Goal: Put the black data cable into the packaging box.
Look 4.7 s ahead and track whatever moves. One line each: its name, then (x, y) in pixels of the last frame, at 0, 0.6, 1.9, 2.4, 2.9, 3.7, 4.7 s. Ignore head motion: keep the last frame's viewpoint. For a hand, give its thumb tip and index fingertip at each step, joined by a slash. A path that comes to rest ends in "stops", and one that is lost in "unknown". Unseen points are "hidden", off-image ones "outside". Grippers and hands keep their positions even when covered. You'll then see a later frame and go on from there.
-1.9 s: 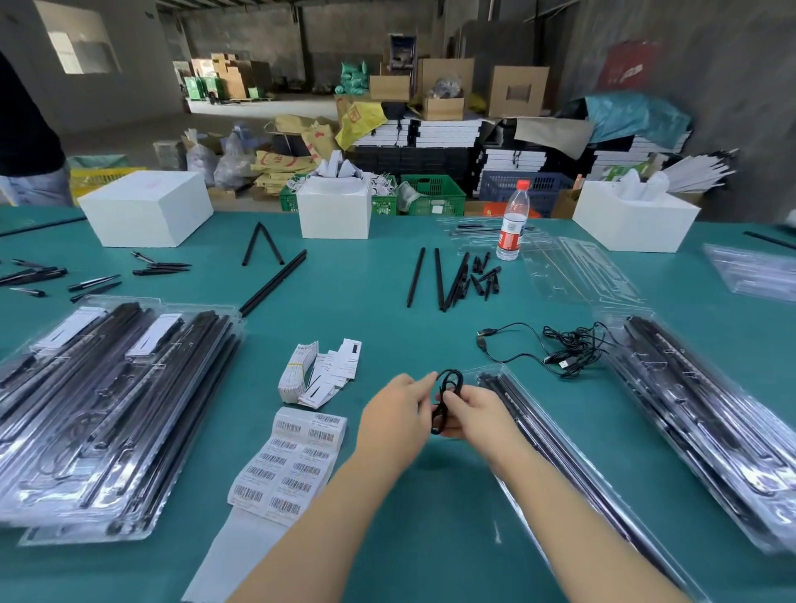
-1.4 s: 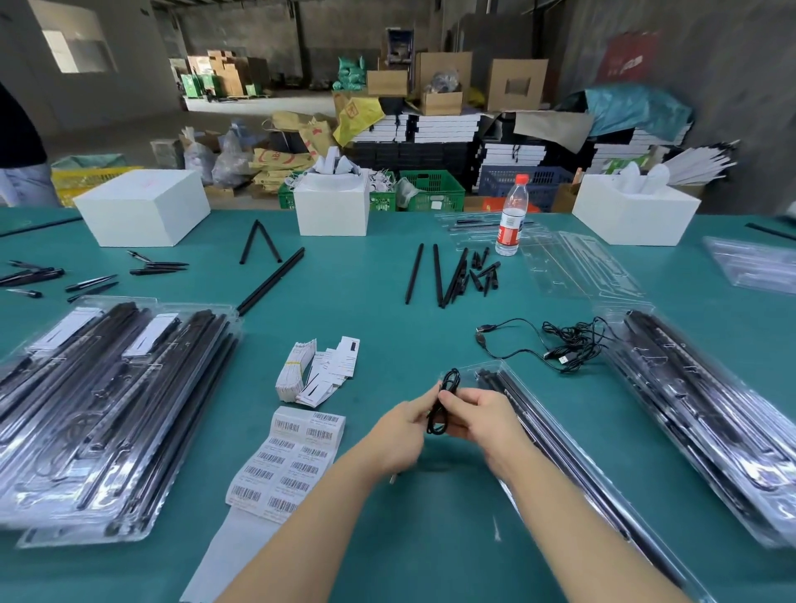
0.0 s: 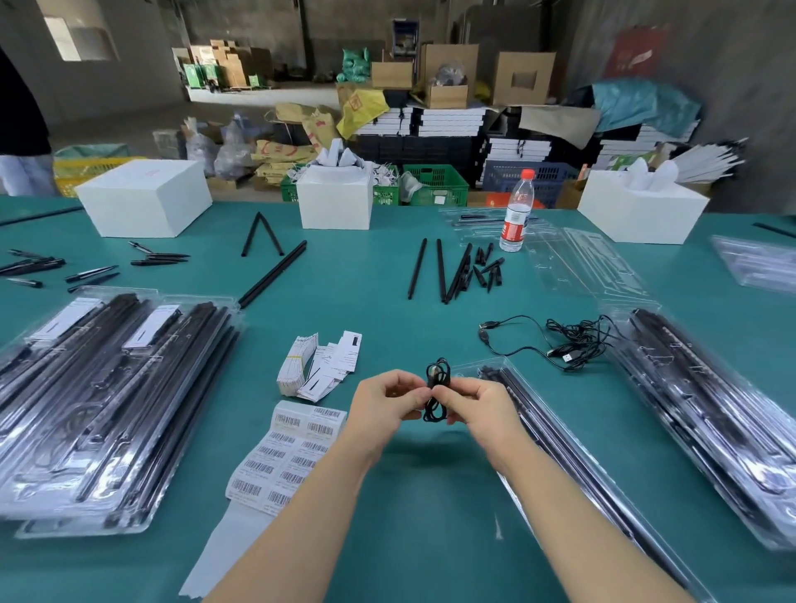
black data cable: (437, 390) (440, 380) (447, 440) (450, 451) (451, 448) (458, 437) (466, 428)
clear plastic package with black rods: (572, 472) (572, 472) (561, 471) (553, 466) stops
left hand: (430, 393)/(427, 391) (427, 392)/(428, 407) (438, 441)/(421, 425) (408, 442)/(408, 453) (405, 452)/(416, 452) (437, 447)/(433, 435) (439, 425)/(459, 424)
right hand: (432, 389)/(427, 384) (438, 384)/(429, 389) (469, 439)/(461, 399) (474, 453)/(450, 414) (477, 454)/(451, 413) (450, 436)/(454, 407) (467, 442)/(456, 410)

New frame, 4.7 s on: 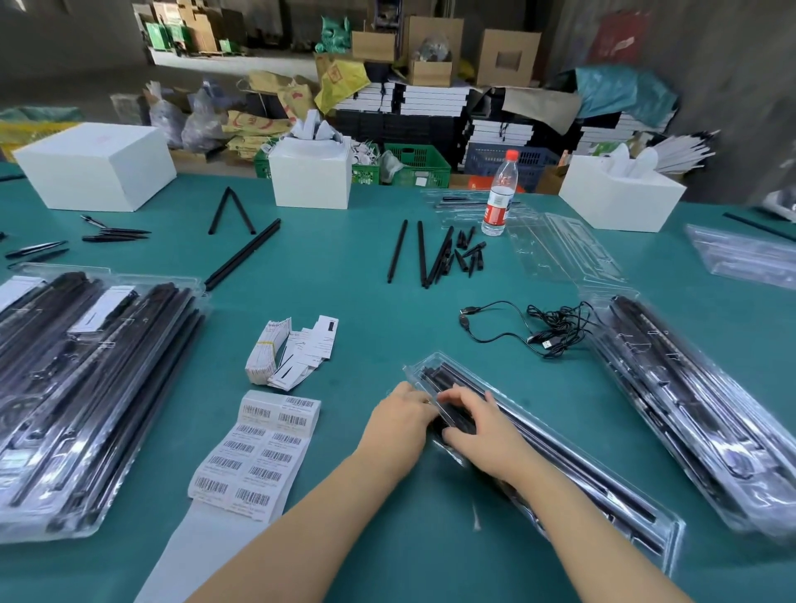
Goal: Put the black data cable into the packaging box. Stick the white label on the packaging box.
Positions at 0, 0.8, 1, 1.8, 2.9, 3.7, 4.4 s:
black data cable: (445, 416) (434, 421) (430, 420) (415, 406) (415, 405) stops
left hand: (418, 414)/(438, 412) (426, 449)/(418, 425) (420, 442)/(410, 437) (364, 394)/(362, 401) (325, 334)/(329, 328) (381, 423)/(383, 422) (395, 420)/(391, 420)
right hand: (446, 431)/(435, 399) (434, 436)/(427, 406) (432, 436)/(429, 403) (424, 425)/(424, 392) (425, 425)/(423, 392) (428, 415)/(423, 393) (433, 412)/(426, 391)

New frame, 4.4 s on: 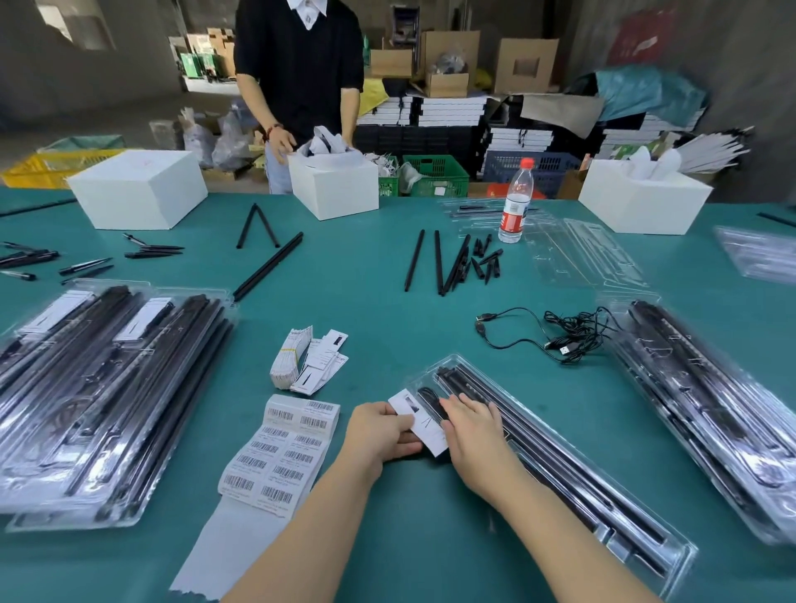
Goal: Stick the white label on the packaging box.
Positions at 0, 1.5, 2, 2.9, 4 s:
white label card with black mark: (419, 421) (431, 411) (430, 414) (430, 410) (440, 406)
left hand: (411, 424)/(407, 424) (418, 407)/(426, 405) (424, 406)/(431, 406) (417, 416)/(431, 397) (429, 399)/(431, 403)

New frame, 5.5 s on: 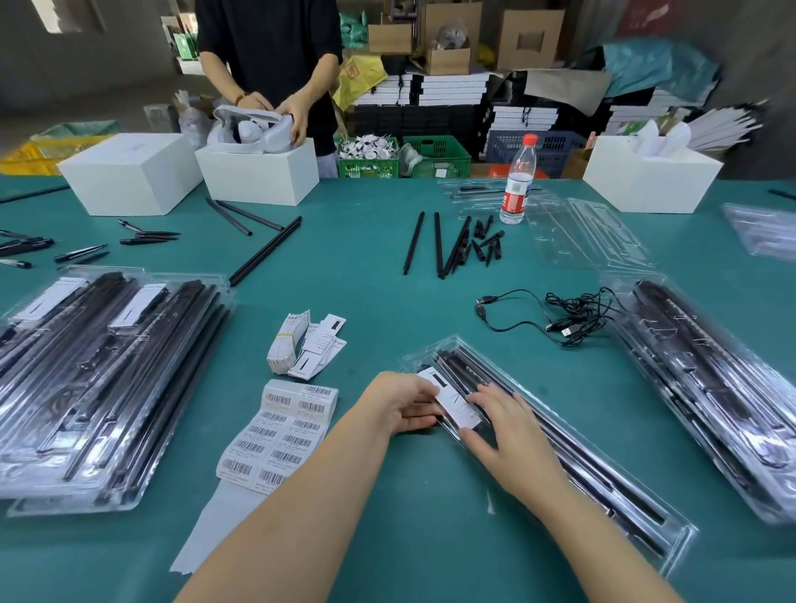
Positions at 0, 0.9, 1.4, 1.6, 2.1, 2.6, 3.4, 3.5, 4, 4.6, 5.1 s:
left hand: (436, 394)/(436, 393) (414, 383)/(413, 403) (417, 387)/(407, 393) (414, 384)/(402, 379) (416, 382)/(407, 365) (418, 377)/(407, 369) (422, 371)/(423, 369) (422, 371)/(424, 371) (421, 376)/(423, 378) (419, 373)/(430, 367) (423, 377)/(416, 382)
right hand: (460, 427)/(467, 393) (457, 429)/(460, 403) (428, 442)/(433, 404) (430, 428)/(428, 391) (437, 421)/(446, 397) (435, 416)/(454, 393) (437, 416)/(452, 394) (437, 417)/(452, 394) (439, 418)/(453, 395) (438, 419)/(454, 395) (434, 423)/(452, 397)

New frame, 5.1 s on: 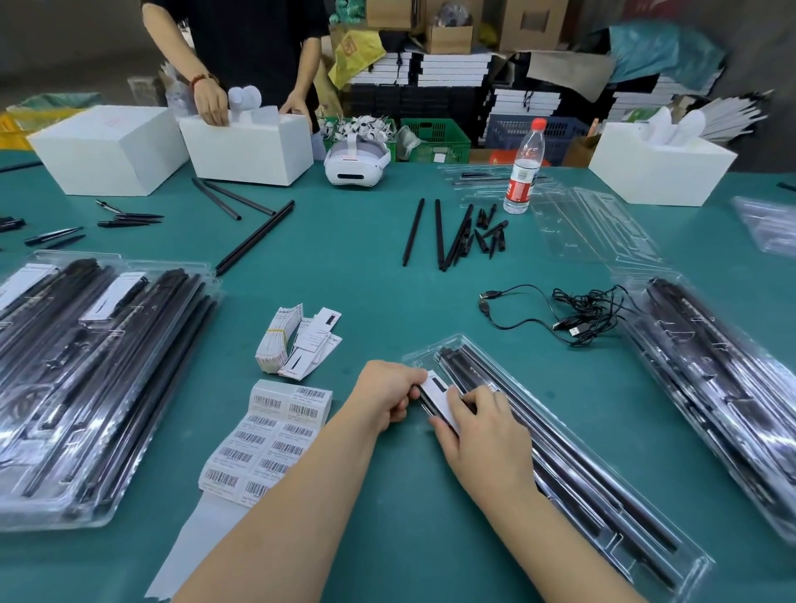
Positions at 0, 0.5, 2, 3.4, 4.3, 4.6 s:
clear plastic package with black rods: (545, 453) (543, 453) (503, 438) (481, 423) (411, 380) (411, 387)
white label card with black mark: (442, 400) (439, 401) (447, 394) (427, 379) (437, 313) (431, 325)
left hand: (424, 378)/(417, 385) (425, 375)/(394, 377) (415, 355)/(414, 360) (382, 318)/(393, 339) (402, 346)/(373, 308) (402, 364)/(398, 327)
right hand: (435, 429)/(455, 402) (432, 421)/(456, 398) (422, 346)/(411, 346) (397, 325)/(388, 333) (445, 354)/(463, 323) (440, 408)/(441, 373)

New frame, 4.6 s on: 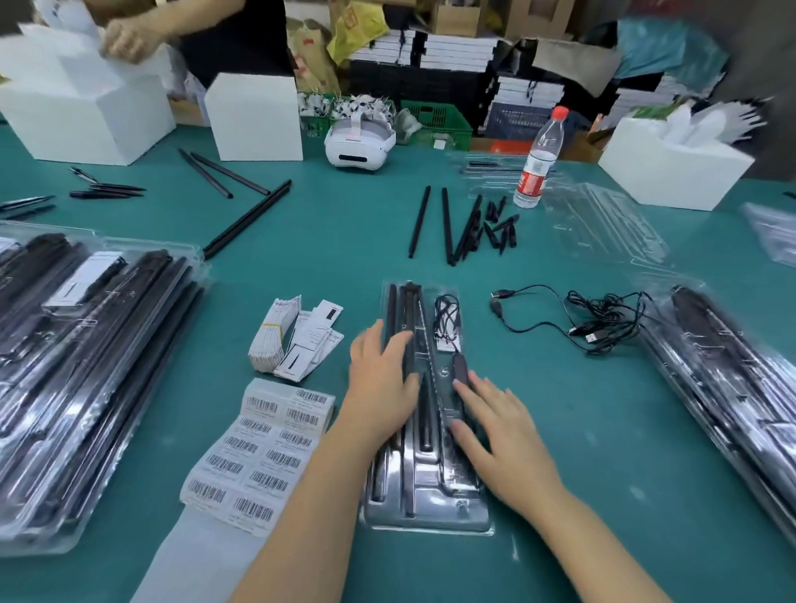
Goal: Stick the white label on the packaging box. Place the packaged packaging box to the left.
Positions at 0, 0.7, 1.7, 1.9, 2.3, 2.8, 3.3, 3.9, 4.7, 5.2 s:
strip of barcode labels: (243, 481) (243, 481) (283, 513) (291, 509) (273, 524) (259, 535) (243, 551) (244, 549) outside outside
small white barcode sticker: (312, 398) (312, 398) (327, 408) (341, 396) (344, 405) (333, 402) (320, 411) (340, 376) (374, 402) (399, 375)
left hand: (412, 368)/(408, 327) (446, 362)/(434, 343) (299, 418)/(298, 407) (314, 410)/(317, 393) (313, 402)/(316, 393) (317, 400)/(322, 396) (315, 402)/(324, 400) (312, 410)/(329, 408) (371, 379)/(374, 369) (385, 368)/(382, 355)
right hand: (454, 420)/(454, 380) (449, 432)/(459, 385) (338, 410)/(341, 363) (328, 402)/(322, 372) (323, 408)/(329, 395) (325, 402)/(326, 398) (315, 411)/(320, 411) (344, 364)/(347, 362) (381, 405)/(379, 346) (422, 388)/(422, 389)

